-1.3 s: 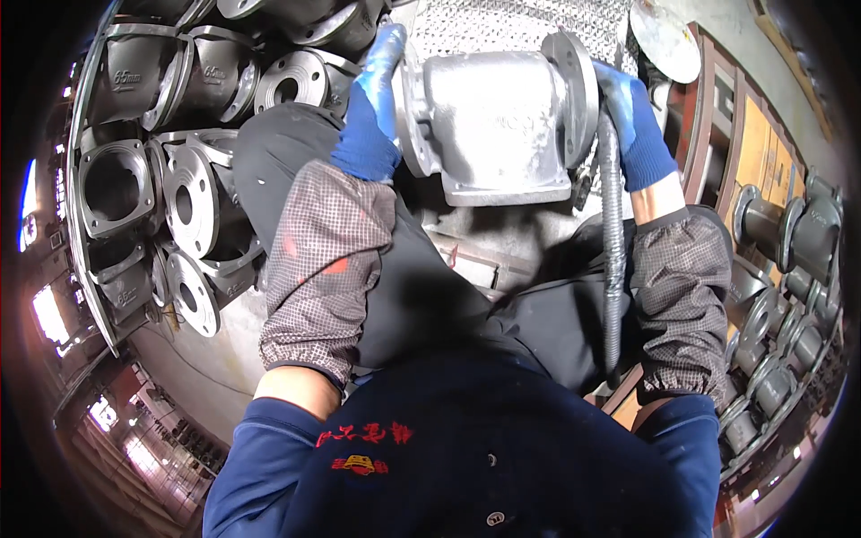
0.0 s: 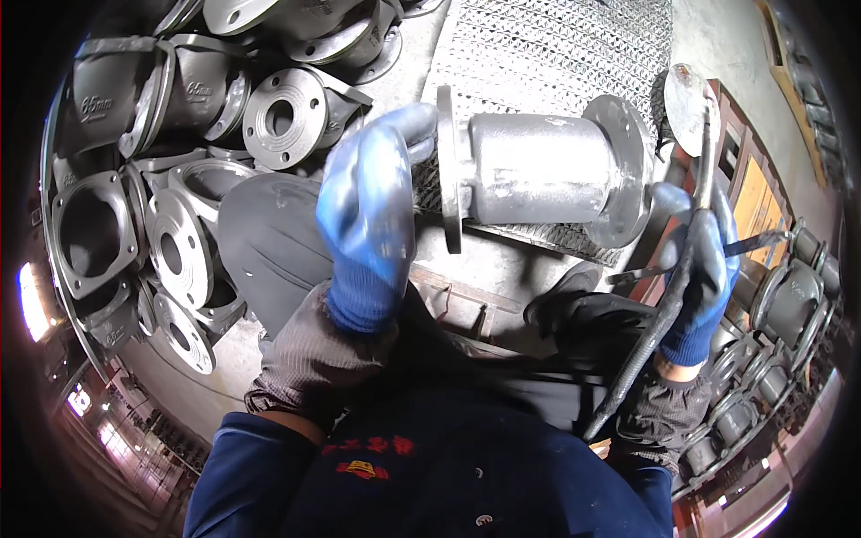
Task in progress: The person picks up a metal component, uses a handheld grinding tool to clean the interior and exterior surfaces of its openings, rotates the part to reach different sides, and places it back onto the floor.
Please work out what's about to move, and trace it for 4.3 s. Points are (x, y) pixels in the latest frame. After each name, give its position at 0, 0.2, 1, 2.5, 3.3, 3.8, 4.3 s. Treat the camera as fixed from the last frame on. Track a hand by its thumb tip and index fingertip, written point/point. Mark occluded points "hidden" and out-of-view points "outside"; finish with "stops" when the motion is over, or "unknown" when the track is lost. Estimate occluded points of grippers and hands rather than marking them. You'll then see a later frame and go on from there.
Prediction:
long tool with ribbed grey hose handle: (677, 289) (633, 294) (503, 340) (546, 339) (541, 366) (531, 375) (533, 388)
thin flat metal scraper: (700, 258) (680, 276) (496, 303) (561, 242) hidden hidden (648, 256)
left hand: (393, 159)/(406, 117) (497, 241)/(532, 205) (502, 311)/(527, 292) (536, 339)/(544, 329) (528, 321)/(536, 316) (519, 339)/(527, 325) (511, 229)/(509, 167)
right hand: (706, 211)/(694, 169) (641, 276)/(605, 197) (493, 312)/(514, 304) (555, 242)/(557, 191) (574, 226)/(557, 183) (570, 231)/(545, 193) (670, 210)/(676, 165)

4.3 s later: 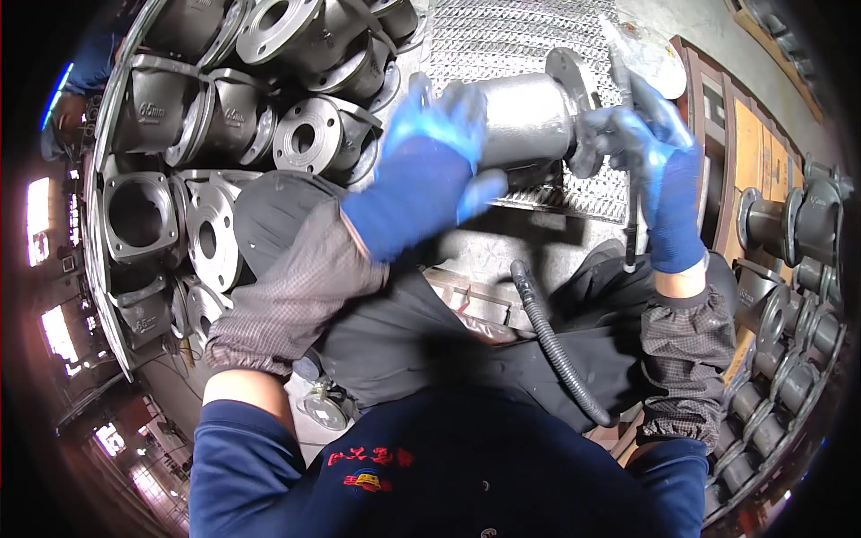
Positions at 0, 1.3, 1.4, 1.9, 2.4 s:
grey cast-metal flanged valve body: (514, 118) (494, 127) (480, 119) (464, 113) (494, 119)
thin flat metal scraper: (631, 168) (584, 159) (571, 155) (564, 149) (599, 162)
left hand: (497, 173)/(483, 121) (455, 77)/(436, 32) (437, 56)/(418, 23) (377, 51)/(395, 52) (440, 46)/(431, 32)
right hand: (626, 110)/(624, 81) (590, 92)/(572, 81) (587, 79)/(562, 71) (571, 90)/(552, 73) (614, 102)/(590, 86)

